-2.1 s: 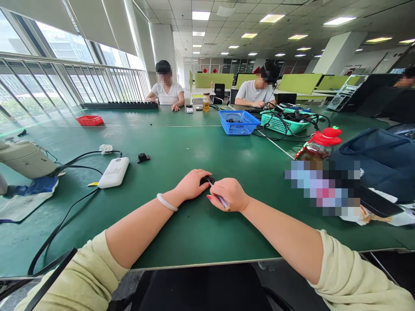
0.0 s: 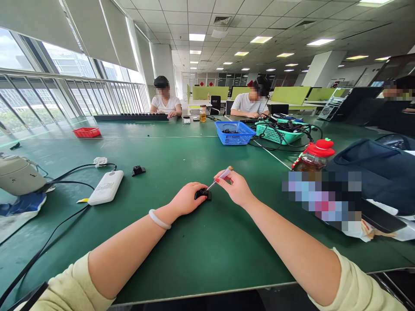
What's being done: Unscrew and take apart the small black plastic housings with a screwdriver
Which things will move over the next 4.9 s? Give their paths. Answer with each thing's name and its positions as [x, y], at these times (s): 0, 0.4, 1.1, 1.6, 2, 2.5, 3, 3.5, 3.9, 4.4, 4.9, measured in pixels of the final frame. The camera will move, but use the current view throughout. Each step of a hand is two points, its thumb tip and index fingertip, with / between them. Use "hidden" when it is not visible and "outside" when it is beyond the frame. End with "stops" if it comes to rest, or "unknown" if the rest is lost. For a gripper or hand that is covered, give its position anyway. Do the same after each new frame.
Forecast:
small lilac-handled screwdriver: [219, 178] [218, 178] [219, 182] [211, 200] [202, 217] [212, 195] [221, 182] [225, 179] stops
right hand: [214, 178]/[215, 179] [216, 179]/[222, 161] [221, 184]/[221, 176] [217, 200]/[207, 211] [207, 216]/[201, 230] [217, 198]/[210, 205] [221, 180]/[228, 176] [223, 175]/[233, 172] [224, 174]/[233, 172] [224, 175]/[234, 172] [225, 172]/[237, 172]

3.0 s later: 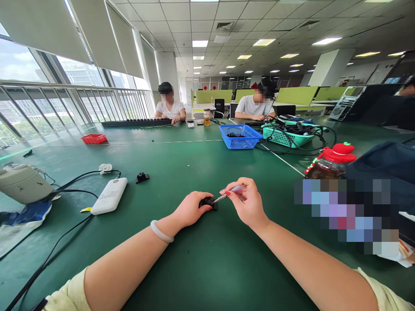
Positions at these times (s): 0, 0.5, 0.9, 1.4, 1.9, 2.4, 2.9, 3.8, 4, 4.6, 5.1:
right hand: [228, 191]/[236, 187] [230, 185]/[241, 181] [231, 185]/[242, 181] [231, 185]/[242, 182] [232, 182]/[245, 181] [230, 184]/[243, 182] [229, 183]/[242, 183] [232, 182]/[244, 181] [231, 183]/[245, 183] [229, 184]/[242, 184] [226, 183]/[239, 186]

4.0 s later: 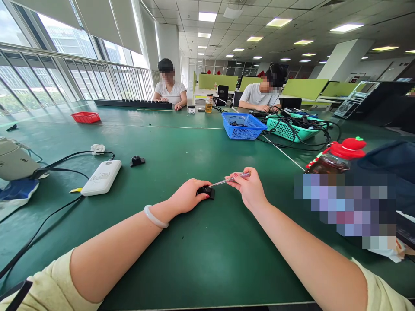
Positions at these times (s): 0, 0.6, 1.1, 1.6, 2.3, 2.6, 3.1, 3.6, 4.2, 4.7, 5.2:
small lilac-handled screwdriver: [230, 180] [230, 179] [229, 179] [228, 180] [226, 182] [227, 182] [232, 184] [231, 185] [223, 185] [230, 178] [229, 179]
right hand: [232, 171]/[245, 172] [229, 172]/[242, 173] [227, 171]/[239, 175] [231, 171]/[237, 176] [235, 177]/[240, 176] [234, 177]/[241, 176] [236, 174]/[244, 171] [229, 182]/[234, 176] [217, 187]/[220, 179] [226, 176]/[229, 172] [229, 177]/[230, 169]

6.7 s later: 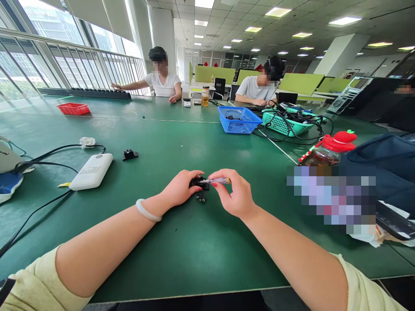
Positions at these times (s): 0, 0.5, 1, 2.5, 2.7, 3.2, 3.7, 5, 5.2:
small lilac-handled screwdriver: [216, 181] [213, 184] [214, 176] [228, 181] stops
small black plastic housing: [200, 183] [198, 183] [200, 182] [199, 183] [196, 179] [154, 163] [139, 163] [131, 165] [131, 166]
tiny black insert with metal contacts: [201, 199] [201, 199] [201, 199] [199, 194] [195, 190] hidden hidden hidden hidden
left hand: [201, 187]/[204, 175] [201, 188]/[204, 176] [202, 187]/[206, 175] [206, 200]/[212, 186] [200, 192]/[206, 182] [156, 168]/[157, 160] [142, 165]/[141, 159] [127, 154]/[120, 160] [128, 155]/[120, 161]
right hand: [215, 181]/[212, 178] [211, 185]/[206, 182] [210, 177]/[210, 174] [224, 177]/[224, 172] stops

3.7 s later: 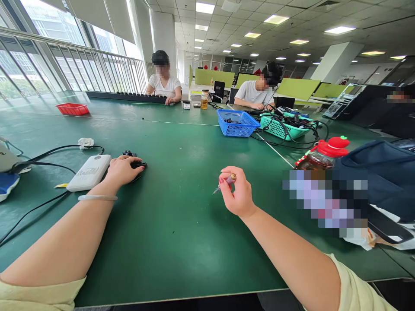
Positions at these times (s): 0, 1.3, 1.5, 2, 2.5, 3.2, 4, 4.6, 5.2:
small black plastic housing: [138, 165] [130, 166] [130, 167] [130, 169] [130, 167] [129, 163] [132, 160] [147, 170] [200, 189]
left hand: [142, 166]/[140, 161] [126, 155]/[120, 161] [128, 157]/[120, 162] [130, 159]/[119, 164] unknown

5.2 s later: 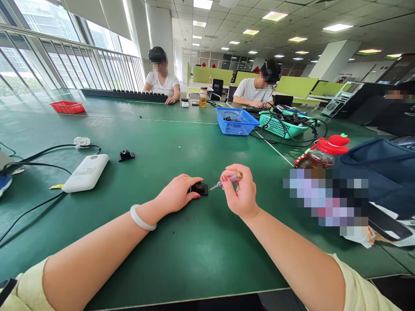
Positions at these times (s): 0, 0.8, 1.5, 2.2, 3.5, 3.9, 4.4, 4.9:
small lilac-handled screwdriver: [227, 181] [219, 181] [219, 188] [211, 209] [214, 201] [218, 202] [226, 184] [222, 194]
right hand: [224, 177]/[226, 171] [216, 181]/[218, 175] [217, 188]/[217, 186] [203, 203]/[208, 211] [208, 198]/[214, 209] [207, 200]/[212, 207] [223, 187]/[228, 189] [212, 197]/[218, 200]

